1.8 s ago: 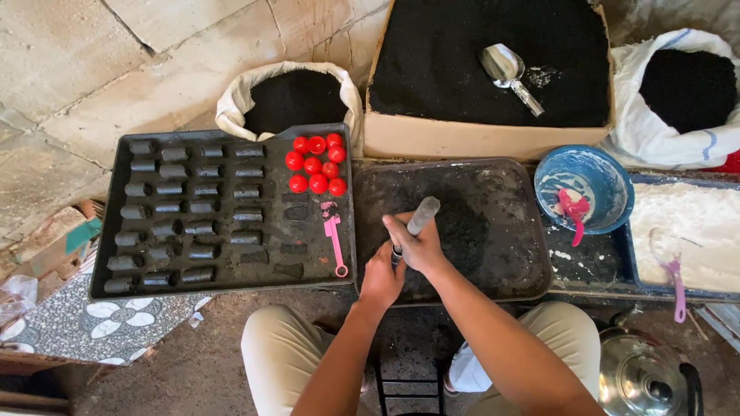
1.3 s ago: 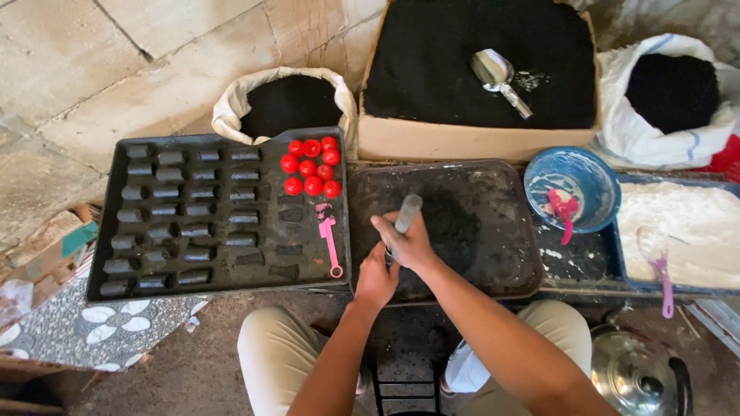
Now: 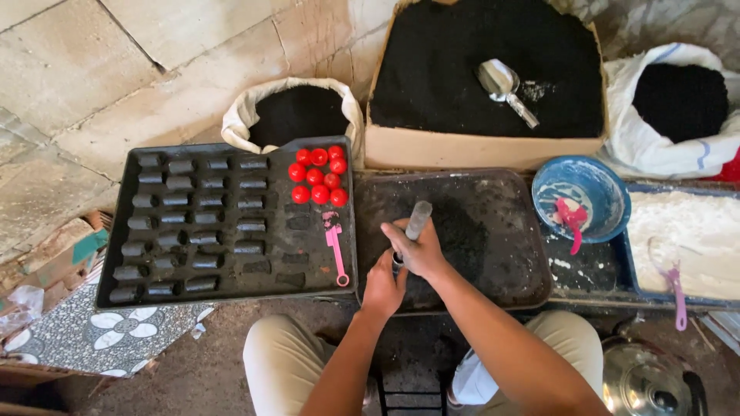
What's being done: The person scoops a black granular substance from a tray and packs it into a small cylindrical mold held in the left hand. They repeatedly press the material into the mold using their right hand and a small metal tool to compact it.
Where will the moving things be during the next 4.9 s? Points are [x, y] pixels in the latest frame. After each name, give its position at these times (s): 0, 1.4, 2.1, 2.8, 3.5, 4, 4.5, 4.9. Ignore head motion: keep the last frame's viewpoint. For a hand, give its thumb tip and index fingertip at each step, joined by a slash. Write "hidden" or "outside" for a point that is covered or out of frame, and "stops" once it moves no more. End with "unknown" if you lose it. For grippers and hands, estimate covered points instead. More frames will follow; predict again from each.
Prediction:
right hand: [384, 224]/[403, 253] [392, 226]/[410, 258] [384, 227]/[405, 258] [391, 226]/[405, 254] [384, 225]/[402, 254] [394, 228]/[388, 221] [391, 220]/[407, 253] [383, 229]/[399, 256]

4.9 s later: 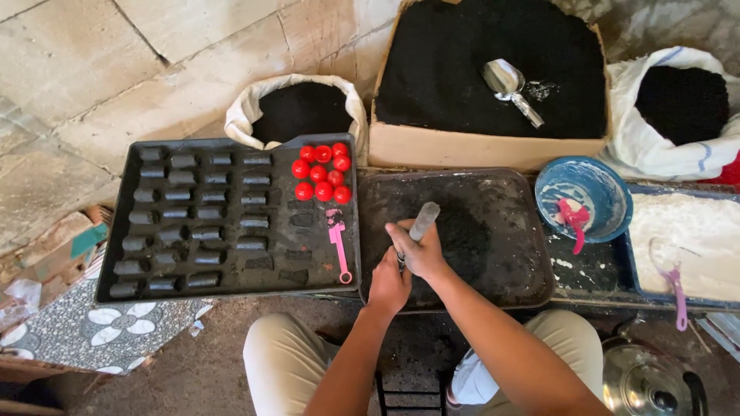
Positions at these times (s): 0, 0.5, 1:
gray metal tamping rod: [417, 231] [434, 226] [422, 229]

